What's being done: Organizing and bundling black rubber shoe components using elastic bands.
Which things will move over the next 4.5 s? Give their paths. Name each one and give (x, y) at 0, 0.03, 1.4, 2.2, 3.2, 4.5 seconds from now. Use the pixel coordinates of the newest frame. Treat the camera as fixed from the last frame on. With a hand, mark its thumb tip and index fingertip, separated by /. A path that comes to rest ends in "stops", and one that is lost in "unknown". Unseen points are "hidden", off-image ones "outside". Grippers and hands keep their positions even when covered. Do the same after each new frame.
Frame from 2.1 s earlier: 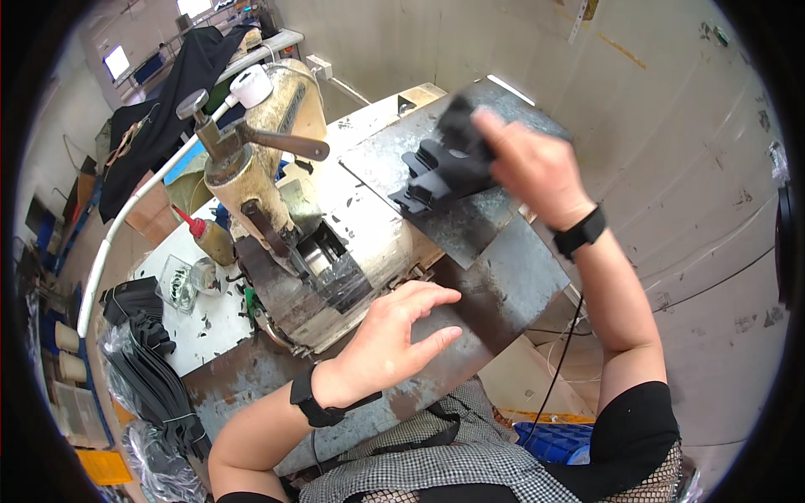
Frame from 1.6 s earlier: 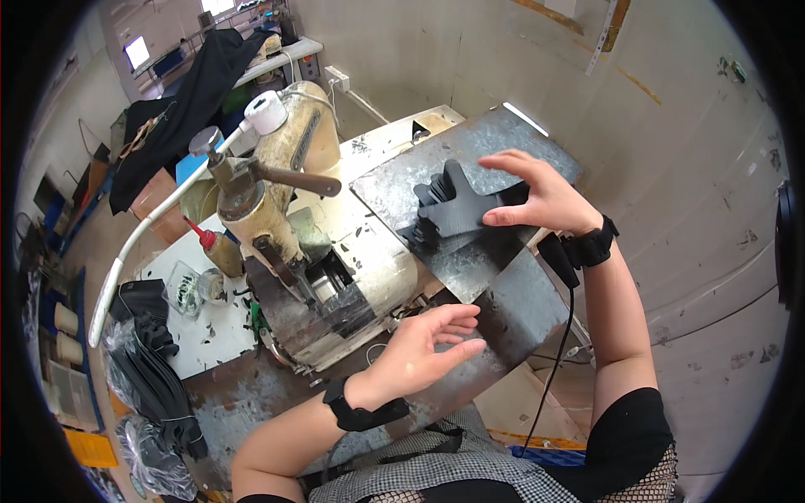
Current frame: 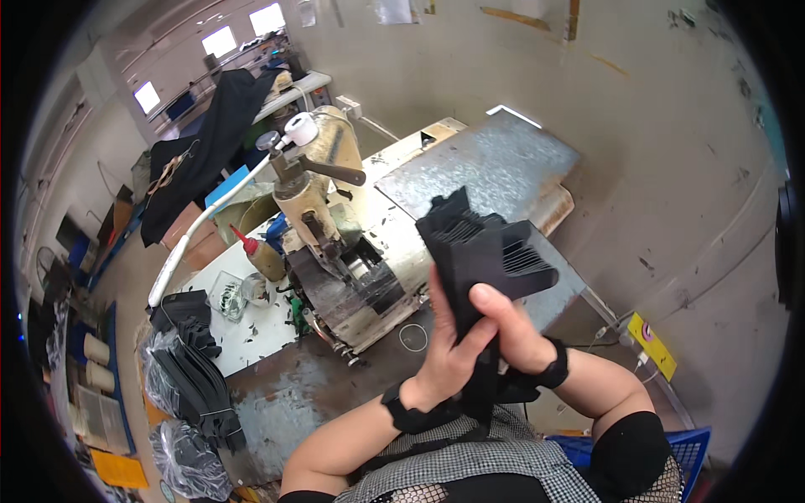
stack of black rubber shoe pieces: (478, 270) (471, 276) (379, 394) (357, 379) (321, 398) outside
white elastic band: (413, 337) (413, 337) hidden (365, 392) (301, 427) outside
left hand: (491, 320)/(437, 258) (485, 330)/(432, 264) (332, 428)/(372, 372) (358, 398)/(323, 340) (314, 421)/(315, 398) outside
right hand: (472, 289)/(454, 263) (466, 297)/(447, 268) (409, 351)/(385, 298) (431, 462)/(401, 458) (504, 213)/(510, 222) (466, 208)/(464, 211)

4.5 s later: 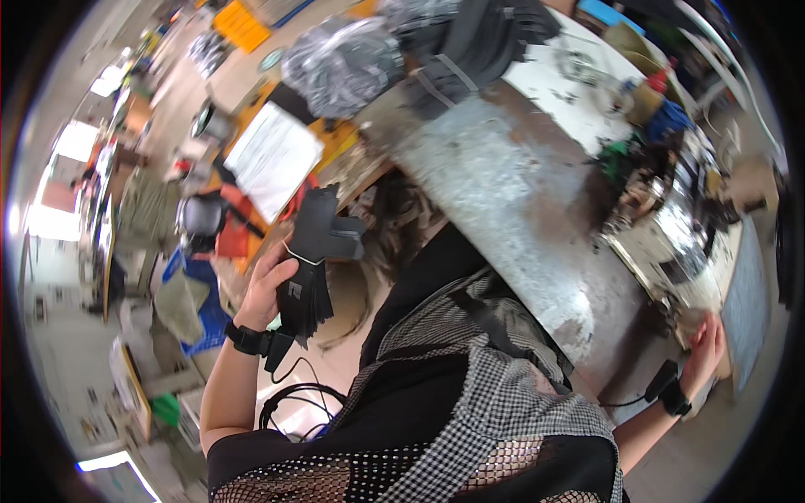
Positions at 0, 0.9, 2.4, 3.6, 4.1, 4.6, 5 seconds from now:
stack of black rubber shoe pieces: (312, 258) (215, 316) hidden hidden hidden hidden hidden
white elastic band: (303, 258) (194, 308) hidden hidden hidden hidden hidden
thick stack of black rubber shoe pieces: (475, 53) (475, 53) (467, 46) (614, 203) (603, 187) (587, 178) (582, 187)
white elastic band: (447, 78) (447, 78) (442, 75) (613, 204) (592, 187) (583, 155) (599, 210)
left hand: (291, 263)/(303, 235) (186, 317)/(202, 318) (447, 103)/(426, 34) (561, 269)/(572, 209) (563, 269)/(574, 137) (583, 212)/(581, 159) (548, 230)/(607, 172)
right hand: (710, 316)/(707, 313) (694, 275)/(689, 274) (621, 319)/(621, 321) (591, 226)/(610, 196) (578, 205)/(586, 187) (577, 251)/(593, 219) (593, 238)/(618, 236)

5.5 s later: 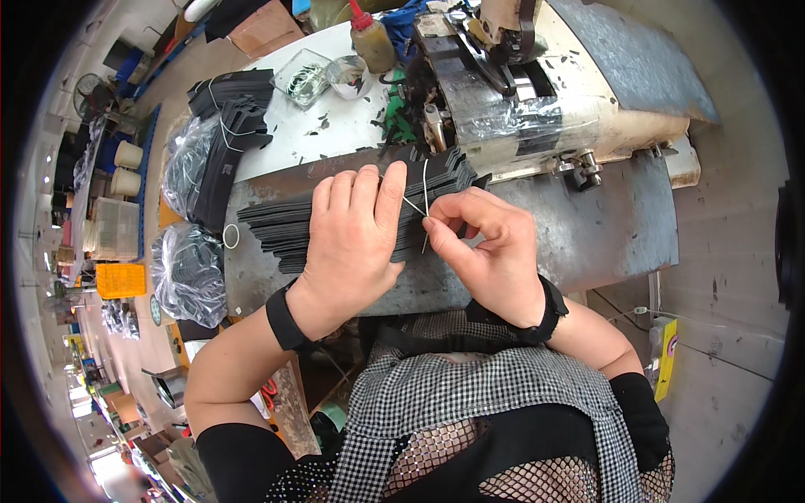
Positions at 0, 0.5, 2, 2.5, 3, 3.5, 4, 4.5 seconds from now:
thick stack of black rubber shoe pieces: (358, 216) (364, 216) (263, 192) (285, 202) (286, 199) (285, 203) (278, 202) (288, 199)
white elastic band: (425, 211) (393, 239) (383, 191) (401, 190) stops
left hand: (392, 253)/(401, 165) (366, 257)/(363, 174) (287, 206)/(269, 157) (299, 209)/(279, 186) (300, 210)/(283, 192) (294, 211)/(280, 191) (280, 203)/(268, 184) (294, 208)/(275, 189)
right hand: (437, 224)/(442, 221) (498, 222)/(461, 178) (392, 229)/(391, 201) (396, 251)/(396, 227) (402, 263)/(402, 243) (395, 277)/(394, 254) (398, 284)/(396, 262) (399, 286)/(396, 263)

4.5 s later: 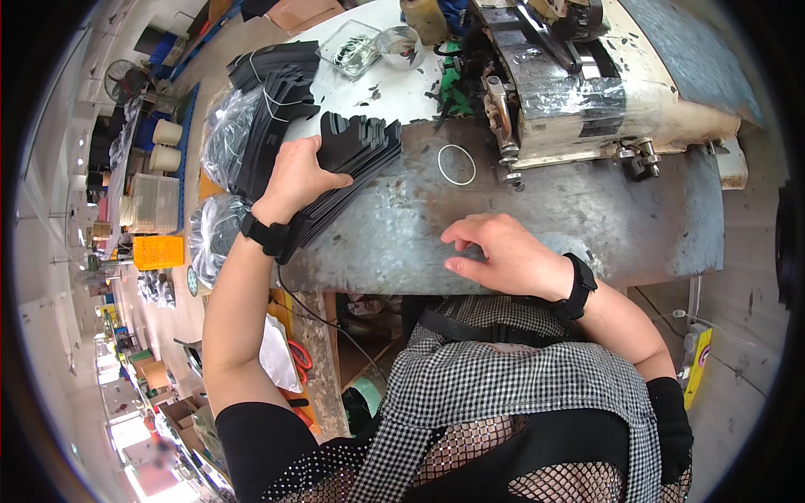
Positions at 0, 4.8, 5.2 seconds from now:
small stack of black rubber shoe pieces: hidden (324, 196) (439, 178)
left hand: (343, 179)/(323, 159) (325, 208)/(344, 173) (457, 218)/(481, 169)
right hand: (452, 265)/(450, 241) (623, 370)/(619, 374) (518, 292)/(531, 198)

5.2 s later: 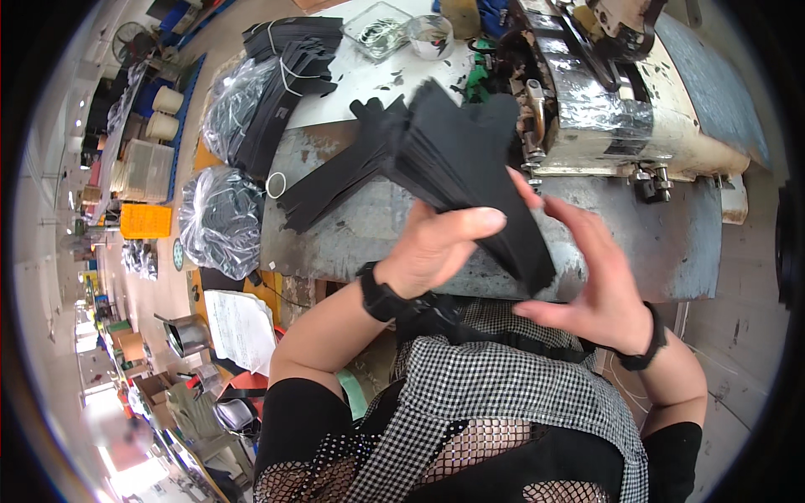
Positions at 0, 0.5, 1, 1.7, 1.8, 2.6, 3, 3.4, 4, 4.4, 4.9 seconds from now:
small stack of black rubber shoe pieces: (468, 176) (431, 229) (431, 227) (435, 229) (449, 231) (584, 222) (646, 219) (671, 218) (659, 207) (647, 200) (631, 167)
left hand: (485, 220)/(510, 172) (391, 239)/(370, 168) (401, 263)/(386, 221) (402, 257)/(396, 215) (420, 263)/(415, 213) (571, 218)/(571, 198) (649, 216)/(644, 194) (637, 235)/(675, 180) (601, 222)/(659, 202) (597, 165)/(611, 121) (575, 136)/(611, 121)
right hand: (529, 302)/(553, 207) (508, 256)/(496, 227) (448, 248)/(445, 219) (459, 262)/(456, 228) (481, 269)/(478, 233) (607, 303)/(621, 244) (675, 277)/(648, 219) (690, 231)/(642, 254) (632, 229)/(615, 245) (645, 217)/(626, 214) (643, 167)/(620, 174)

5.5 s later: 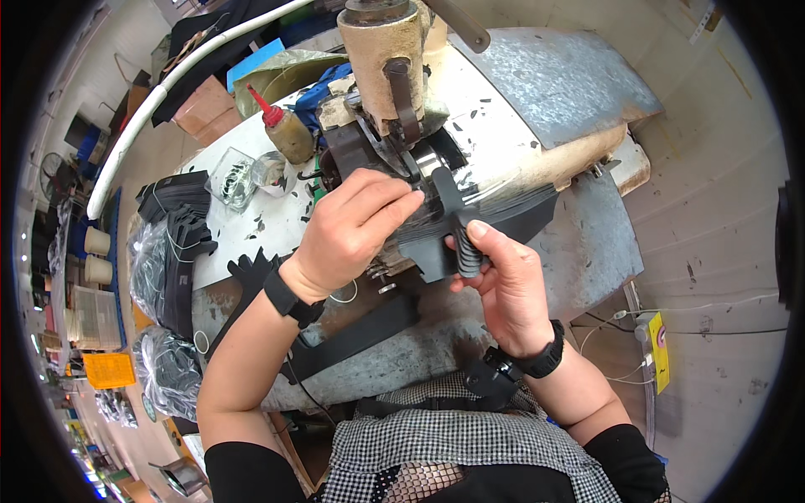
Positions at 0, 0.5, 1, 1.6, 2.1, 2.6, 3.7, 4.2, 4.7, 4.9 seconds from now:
small stack of black rubber shoe pieces: (465, 229) (458, 245) (449, 234) (454, 259) (444, 248) (436, 232) (444, 253) (439, 238) (456, 235) (458, 261)
left hand: (396, 221)/(421, 195) (395, 228)/(407, 183) (385, 227)/(408, 203) (408, 255)/(433, 197) (388, 241)/(409, 216) (385, 232)/(405, 205) (398, 246)/(420, 207) (384, 229)/(410, 203) (400, 223)/(424, 200) (421, 247)/(451, 212)
right hand: (474, 225)/(451, 242) (462, 238)/(441, 262) (453, 211)/(432, 241) (469, 247)/(440, 263) (454, 234)/(428, 259) (448, 216)/(425, 240) (462, 241)/(438, 264) (453, 219)/(430, 240) (477, 216)/(451, 236) (474, 249)/(452, 265)

